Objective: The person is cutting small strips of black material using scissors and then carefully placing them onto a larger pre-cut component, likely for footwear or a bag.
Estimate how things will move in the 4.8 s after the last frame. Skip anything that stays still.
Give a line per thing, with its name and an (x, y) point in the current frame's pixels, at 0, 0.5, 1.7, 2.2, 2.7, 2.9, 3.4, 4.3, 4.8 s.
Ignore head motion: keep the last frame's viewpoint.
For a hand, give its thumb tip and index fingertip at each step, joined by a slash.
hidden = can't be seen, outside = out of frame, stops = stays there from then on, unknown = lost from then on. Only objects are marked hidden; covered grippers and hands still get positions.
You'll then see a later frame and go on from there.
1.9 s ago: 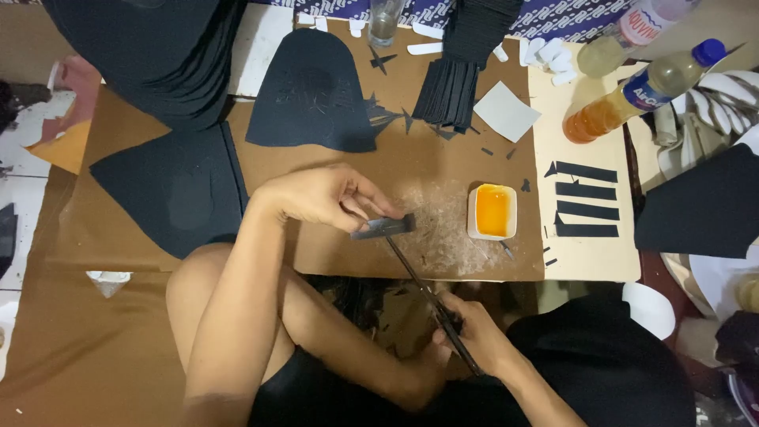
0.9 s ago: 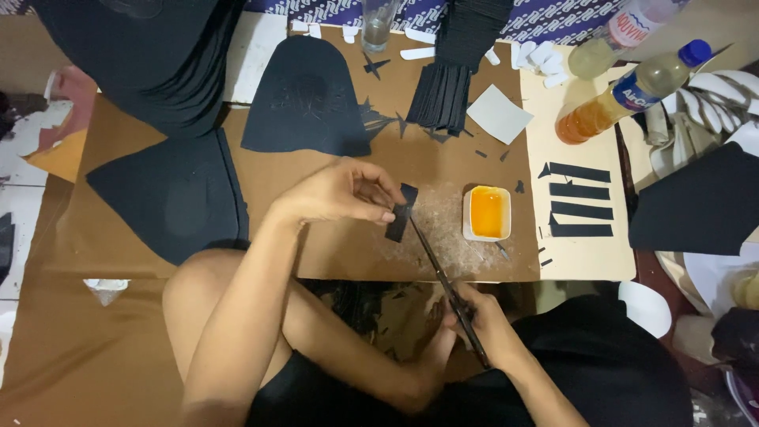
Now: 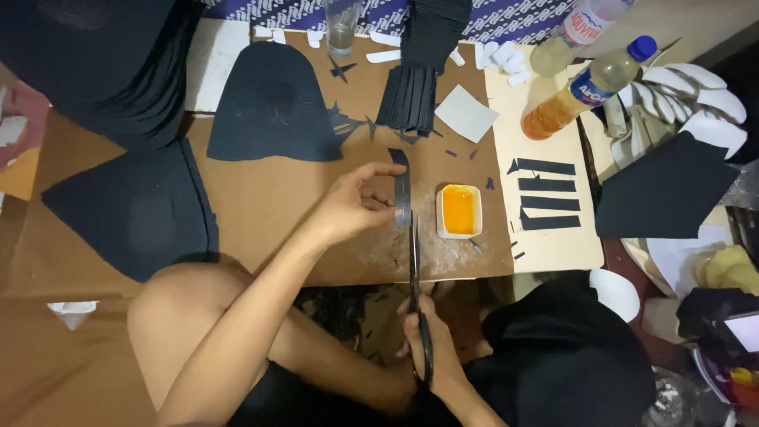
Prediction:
large black scissors: (416, 299) (408, 286) stops
right hand: (409, 315)/(400, 314) (404, 303)/(391, 307) (401, 303)/(394, 313) (403, 298)/(397, 317) (405, 304)/(392, 312) (405, 304)/(393, 311) (405, 303)/(395, 312) (401, 295)/(408, 320) (390, 297)/(402, 316)

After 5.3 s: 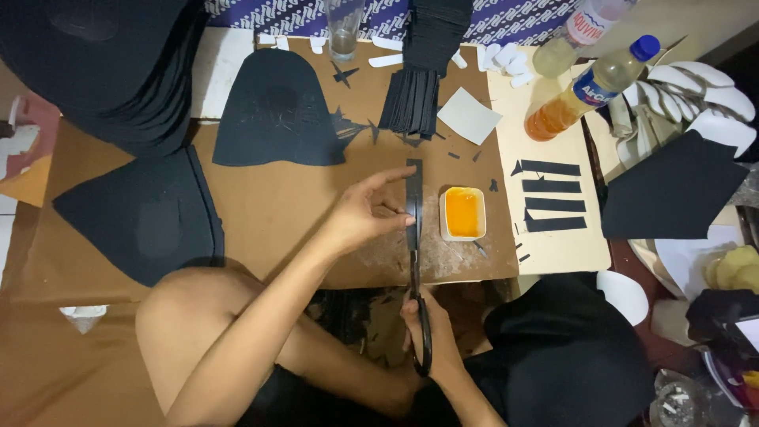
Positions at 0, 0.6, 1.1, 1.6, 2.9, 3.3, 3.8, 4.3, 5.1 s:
large black scissors: (416, 286) (418, 287) (414, 289) (419, 283) (423, 278) (422, 277) (422, 271) (421, 270) (411, 280)
black material strip: (414, 202) (415, 201) (408, 203) (416, 213) (421, 223) (419, 222) (419, 222) (416, 221) (370, 193)
left hand: (414, 223)/(413, 170) (415, 222)/(415, 169) (409, 208)/(407, 159) (416, 219)/(415, 168) (422, 223)/(424, 178) (421, 223)/(421, 178) (421, 224)/(420, 180) (419, 224)/(416, 181) (376, 187)/(384, 183)
right hand: (407, 301)/(405, 316) (407, 298)/(410, 319) (401, 304)/(405, 321) (410, 299)/(405, 309) (412, 292)/(408, 304) (409, 290)/(403, 297) (409, 285)/(408, 299) (406, 278)/(412, 302) (401, 298)/(402, 306)

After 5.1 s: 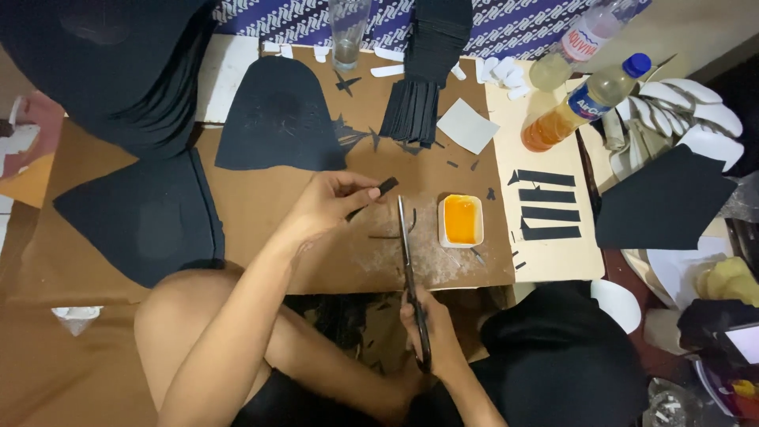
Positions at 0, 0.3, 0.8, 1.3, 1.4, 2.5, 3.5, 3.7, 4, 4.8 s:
large black scissors: (410, 285) (404, 287) (404, 282) (406, 281) (406, 281) (427, 267) (458, 240) (431, 267) (390, 290) (393, 283)
black material strip: (372, 198) (375, 204) (371, 216) (377, 214) (377, 214) (364, 219) (398, 261) (371, 206) stops
left hand: (379, 193)/(386, 189) (379, 199)/(384, 203) (382, 202)/(386, 206) (388, 200)/(388, 204) (388, 200)/(387, 204) (374, 200)/(388, 212) (394, 262)/(395, 264) (367, 216)/(366, 219) (362, 200)/(357, 220) (365, 205)/(366, 222)
right hand: (401, 302)/(401, 310) (399, 305)/(403, 321) (396, 302)/(402, 316) (395, 299)/(402, 312) (396, 299)/(403, 313) (417, 280)/(417, 298) (418, 252)/(435, 257) (417, 278)/(414, 292) (384, 309)/(379, 311) (387, 305)/(386, 310)

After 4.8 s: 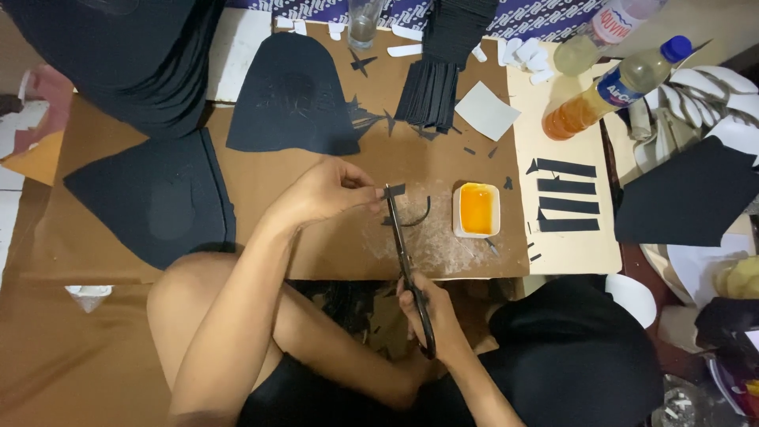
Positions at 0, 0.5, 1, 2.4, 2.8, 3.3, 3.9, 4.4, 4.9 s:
large black scissors: (407, 272) (407, 270) (406, 270) (413, 237) (405, 270) (402, 279) stops
black material strip: (385, 192) (386, 192) (386, 191) (367, 178) (366, 171) (366, 200) stops
left hand: (382, 191)/(382, 209) (381, 191)/(384, 210) (381, 191)/(381, 211) (363, 188)/(370, 136) (363, 193)/(380, 157) (364, 207)/(383, 180) stops
right hand: (401, 294)/(398, 298) (401, 295)/(398, 299) (399, 290)/(400, 300) (406, 243)/(398, 267) (399, 290)/(391, 291) (399, 304)/(388, 303) (394, 304)/(394, 306) (391, 298)/(394, 305) (392, 297)/(400, 307)

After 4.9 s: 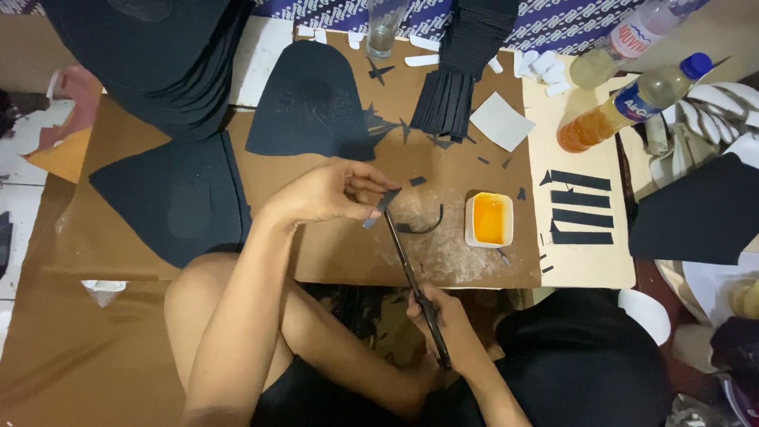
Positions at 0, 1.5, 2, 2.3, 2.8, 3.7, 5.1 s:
large black scissors: (413, 282) (398, 255) stops
black material strip: (381, 208) (400, 219) (416, 206) (436, 206) (440, 210) (441, 198) (453, 190)
left hand: (379, 216)/(398, 189) (399, 214)/(389, 162) (401, 203)/(397, 170) (390, 194)/(382, 183) (388, 195)/(378, 197) (372, 196)/(368, 195) (284, 115)/(287, 122)
right hand: (404, 304)/(412, 314) (400, 231)/(418, 214) (417, 212)/(422, 191) (439, 207)/(443, 188) (444, 210)/(447, 199) (454, 199)/(457, 190) (455, 204)/(455, 191)

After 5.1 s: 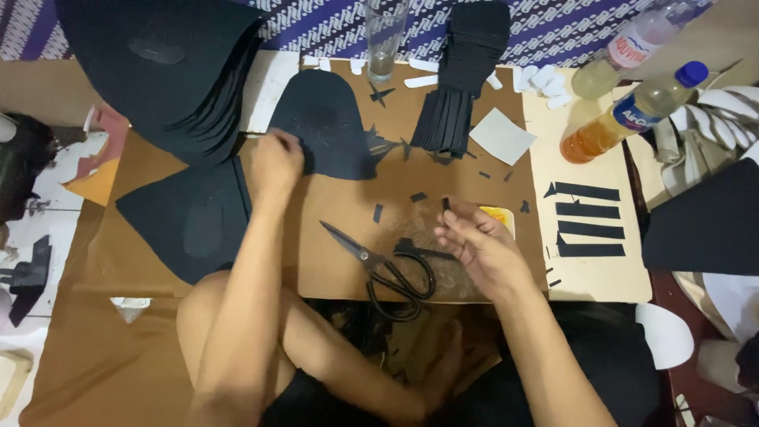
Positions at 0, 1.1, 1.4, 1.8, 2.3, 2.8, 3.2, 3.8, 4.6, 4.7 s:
black material strip: (446, 206) (439, 217) (471, 203) (463, 203) (459, 215) (438, 225) (435, 230) (429, 239) stops
black shoe upper panel: (321, 126) (386, 157) (392, 152) (425, 165) (405, 155) (403, 161) (402, 164) (415, 176) stops
left hand: (288, 139)/(292, 145) (348, 183)/(352, 164) (381, 212)/(390, 178) (387, 196)/(408, 172) (402, 193)/(400, 160) (397, 197)/(400, 166) (396, 211)/(399, 179) (391, 238)/(407, 207) (412, 250)/(399, 212) (412, 252)/(400, 213)
right hand: (448, 219)/(449, 207) (446, 225)/(446, 210) (471, 209)/(477, 199) (464, 211)/(472, 200) (458, 223)/(468, 217) (442, 233)/(449, 220) (438, 239)/(453, 231) (437, 249)/(460, 245) stops

